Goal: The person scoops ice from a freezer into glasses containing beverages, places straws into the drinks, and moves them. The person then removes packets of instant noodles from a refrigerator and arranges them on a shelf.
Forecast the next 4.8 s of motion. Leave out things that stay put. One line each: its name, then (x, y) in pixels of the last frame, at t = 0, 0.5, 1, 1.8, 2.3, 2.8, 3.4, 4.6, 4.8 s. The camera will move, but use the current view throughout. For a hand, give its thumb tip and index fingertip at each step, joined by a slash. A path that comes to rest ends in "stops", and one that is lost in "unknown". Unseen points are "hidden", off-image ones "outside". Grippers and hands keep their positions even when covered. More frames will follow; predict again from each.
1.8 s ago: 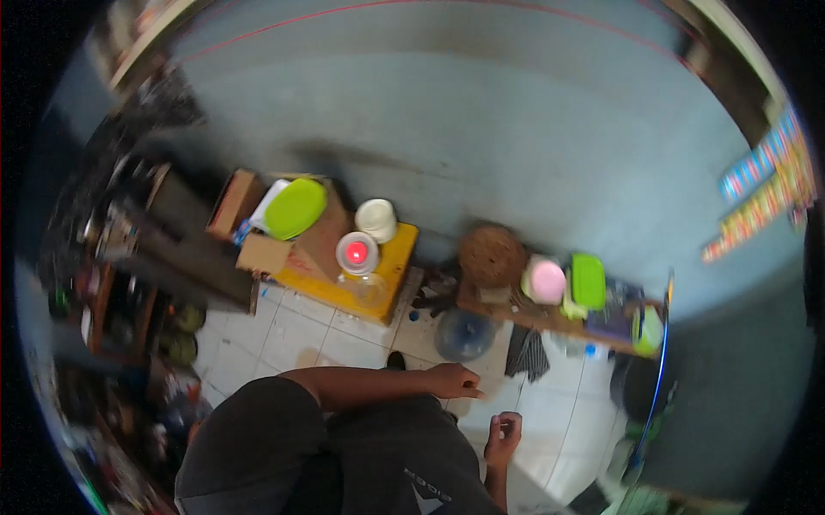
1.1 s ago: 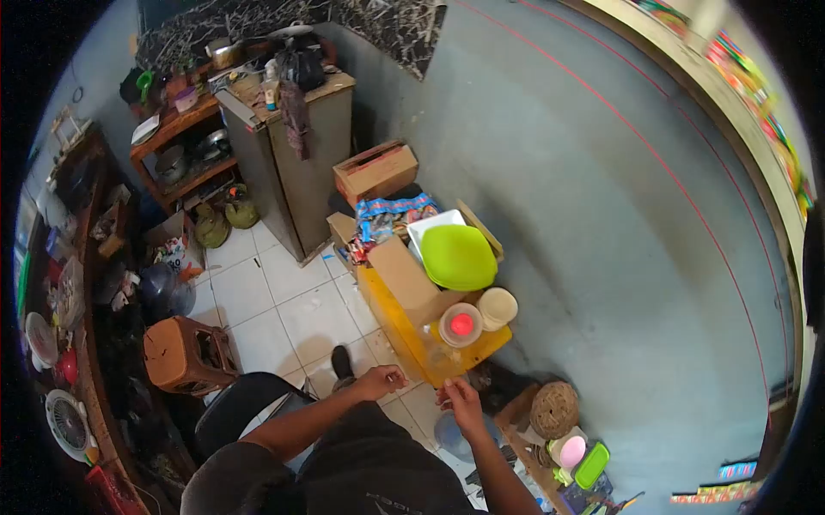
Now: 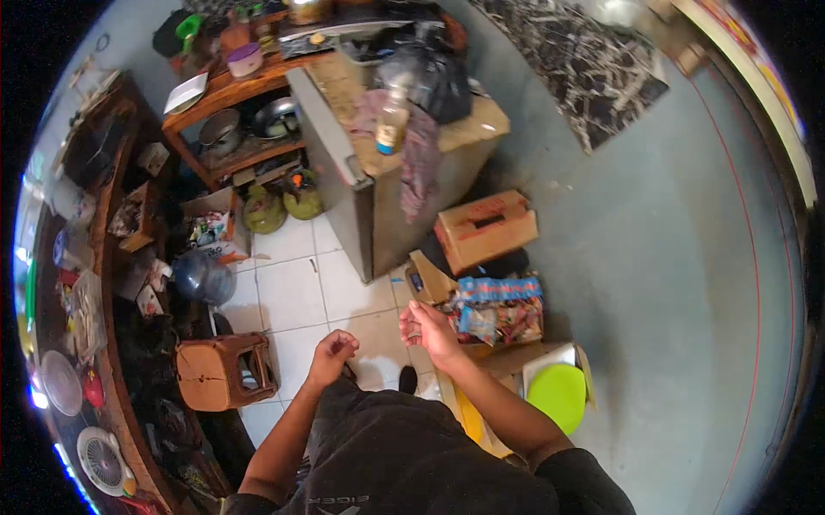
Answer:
grey refrigerator door: (333, 174) (333, 174) (363, 192) (356, 200) (301, 228) (303, 260) (313, 293) (338, 300) (338, 300)
left hand: (356, 346)/(355, 345) (233, 234)/(232, 238) (279, 99)/(283, 81) (272, 103)/(285, 83) (230, 142)/(234, 145) (228, 182)/(237, 183) (235, 197)/(241, 198) (368, 176)/(364, 166) (364, 168)/(366, 171)
right hand: (415, 301)/(404, 317) (264, 192)/(267, 201) (278, 101)/(289, 90) (283, 97)/(298, 99) (219, 142)/(232, 148) (207, 223)/(221, 224) (253, 289)/(267, 275) (279, 210)/(288, 208) (282, 210)/(293, 208)

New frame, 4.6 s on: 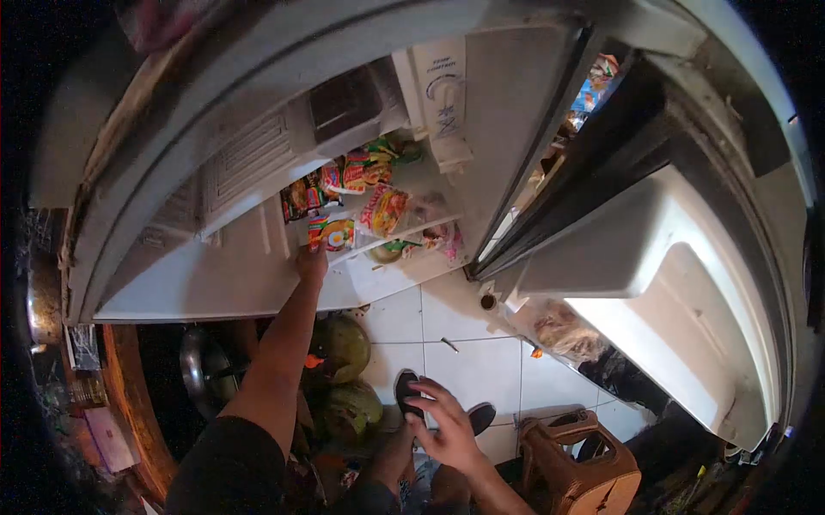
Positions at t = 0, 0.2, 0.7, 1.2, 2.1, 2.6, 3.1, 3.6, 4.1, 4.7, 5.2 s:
Indomie Mi Goreng noodle packet: (331, 233) (329, 240) (417, 293) (421, 299) (430, 327) hidden hidden hidden hidden hidden hidden
Sakura noodle packet: (384, 210) (384, 210) (384, 210) (384, 209) (346, 317) outside hidden hidden hidden hidden hidden
left hand: (328, 241)/(308, 247) (315, 244)/(319, 245) (395, 305)/(397, 283) (363, 220)/(348, 224) (319, 315)/(324, 307) outside/(213, 468) unknown
right hand: (411, 419)/(410, 400) (405, 409)/(402, 385) (431, 308)/(449, 285) (428, 318)/(456, 288) (441, 366)/(459, 318) unknown

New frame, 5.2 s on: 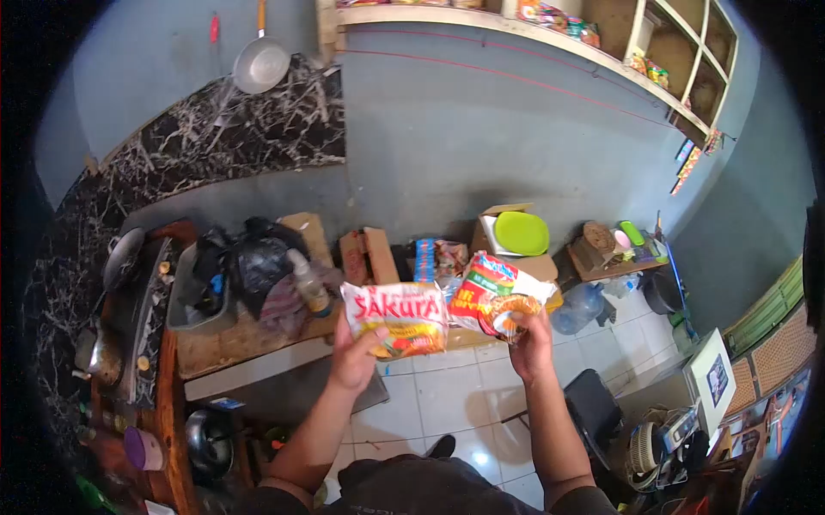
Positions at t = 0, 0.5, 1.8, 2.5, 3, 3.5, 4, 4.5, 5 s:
Indomie Mi Goreng noodle packet: (499, 297) (545, 160) outside outside outside outside outside outside outside
Sakura noodle packet: (396, 319) (447, 147) outside outside outside outside outside outside outside
left hand: (381, 331)/(367, 292) (441, 150)/(423, 122) outside outside outside outside outside (529, 19)/(532, 14) (530, 17)/(532, 15)
right hand: (515, 318)/(515, 285) (562, 169)/(561, 151) outside outside outside outside outside outside outside

